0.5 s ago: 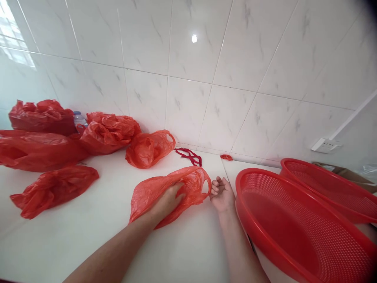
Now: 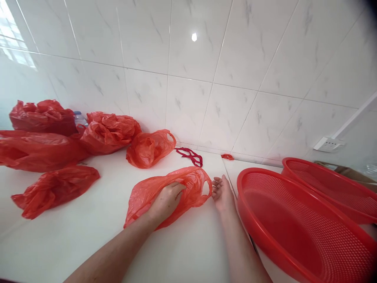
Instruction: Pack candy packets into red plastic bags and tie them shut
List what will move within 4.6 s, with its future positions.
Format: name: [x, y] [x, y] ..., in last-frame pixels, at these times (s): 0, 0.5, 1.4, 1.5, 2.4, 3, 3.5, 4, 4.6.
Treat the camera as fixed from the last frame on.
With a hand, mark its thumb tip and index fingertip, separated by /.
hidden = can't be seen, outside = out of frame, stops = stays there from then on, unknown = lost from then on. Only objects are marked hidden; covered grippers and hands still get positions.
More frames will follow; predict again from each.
red plastic bag: [176, 196] [182, 196] [189, 190] [188, 190] [186, 188] [181, 186] [183, 194] [192, 197] [190, 200]
right hand: [222, 175]/[215, 179] [208, 183]/[207, 181] [214, 181]/[211, 184] [215, 181]/[211, 182] [208, 180]/[209, 173] [181, 201]/[183, 203] [193, 187]/[190, 188] [197, 187]/[202, 181] [197, 190]/[199, 187]

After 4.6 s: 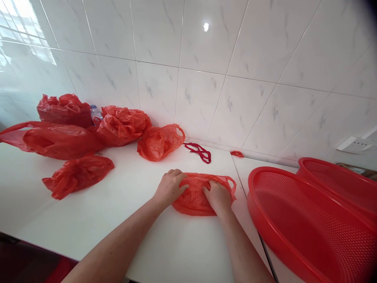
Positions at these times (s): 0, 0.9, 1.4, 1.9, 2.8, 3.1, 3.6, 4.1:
left hand: [187, 185]/[189, 180] [176, 174]/[174, 173] [175, 175]/[174, 170] [175, 173]/[174, 168] [176, 171]/[175, 170] [176, 171]/[176, 169] [182, 177]/[178, 169] [185, 179]/[188, 175]
right hand: [206, 185]/[207, 182] [208, 182]/[206, 178] [201, 188]/[205, 178] [201, 190]/[204, 181] [202, 190]/[204, 181] [202, 190]/[203, 182] [197, 185]/[200, 175] [194, 188]/[197, 178]

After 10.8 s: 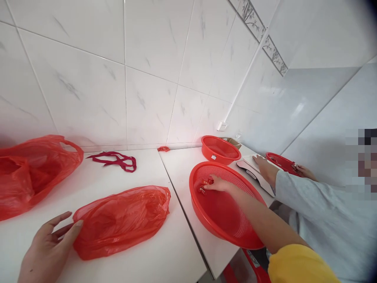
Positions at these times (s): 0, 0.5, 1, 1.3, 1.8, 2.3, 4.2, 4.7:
red plastic bag: [124, 221] [124, 221] [124, 221] [124, 221] [124, 221] [126, 222] [123, 209] [122, 210]
handful of candy packets: hidden hidden hidden [137, 207] [131, 220] [131, 220] hidden hidden

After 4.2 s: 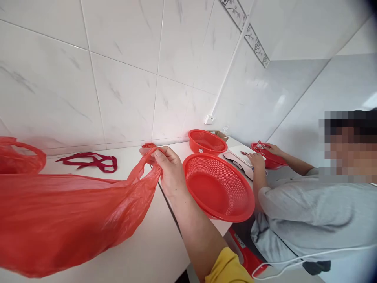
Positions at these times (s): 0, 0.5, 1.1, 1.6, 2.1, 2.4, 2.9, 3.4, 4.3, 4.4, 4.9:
red plastic bag: [71, 220] [81, 219] [74, 218] [71, 246] [95, 241] [97, 242] [101, 244] [104, 217] [70, 235] [21, 250] hidden
right hand: [156, 151]/[153, 155] [133, 189]/[143, 166] [158, 143]/[129, 154] [84, 198]/[96, 210] [117, 190]/[101, 201] [105, 215]/[99, 202] [113, 210]/[102, 205] [135, 188]/[135, 185] [122, 195]/[122, 192] [122, 195]/[122, 192] [119, 198]/[119, 194]

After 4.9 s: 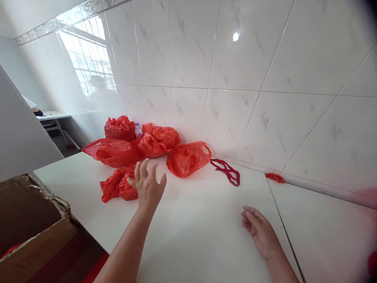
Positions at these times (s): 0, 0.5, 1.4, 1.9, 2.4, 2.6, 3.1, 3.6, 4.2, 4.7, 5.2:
red plastic bag holding spare bags: [188, 159] [188, 159] [189, 163] [213, 181] [216, 182] [218, 183] [208, 176] [196, 162] stops
small crumpled red plastic bag: hidden hidden hidden hidden hidden hidden [290, 227] [268, 211] [246, 208] [234, 196] [232, 191]
left hand: [164, 174]/[160, 165] [171, 163]/[158, 151] [185, 171]/[185, 169] [200, 186]/[200, 184] [199, 184]/[198, 186] [197, 181]/[197, 184] [187, 172]/[185, 170] [228, 205]/[231, 195] [249, 226]/[241, 202] [214, 186]/[213, 189] [212, 183]/[202, 174]
right hand: [247, 212]/[245, 208] [249, 209]/[245, 206] [248, 208]/[244, 206] [209, 188]/[215, 176] [237, 189]/[237, 187] [244, 191]/[244, 190] [309, 223]/[303, 223] [283, 217]/[280, 211] [247, 216]/[245, 208] [263, 207]/[264, 216] [261, 208]/[263, 203]

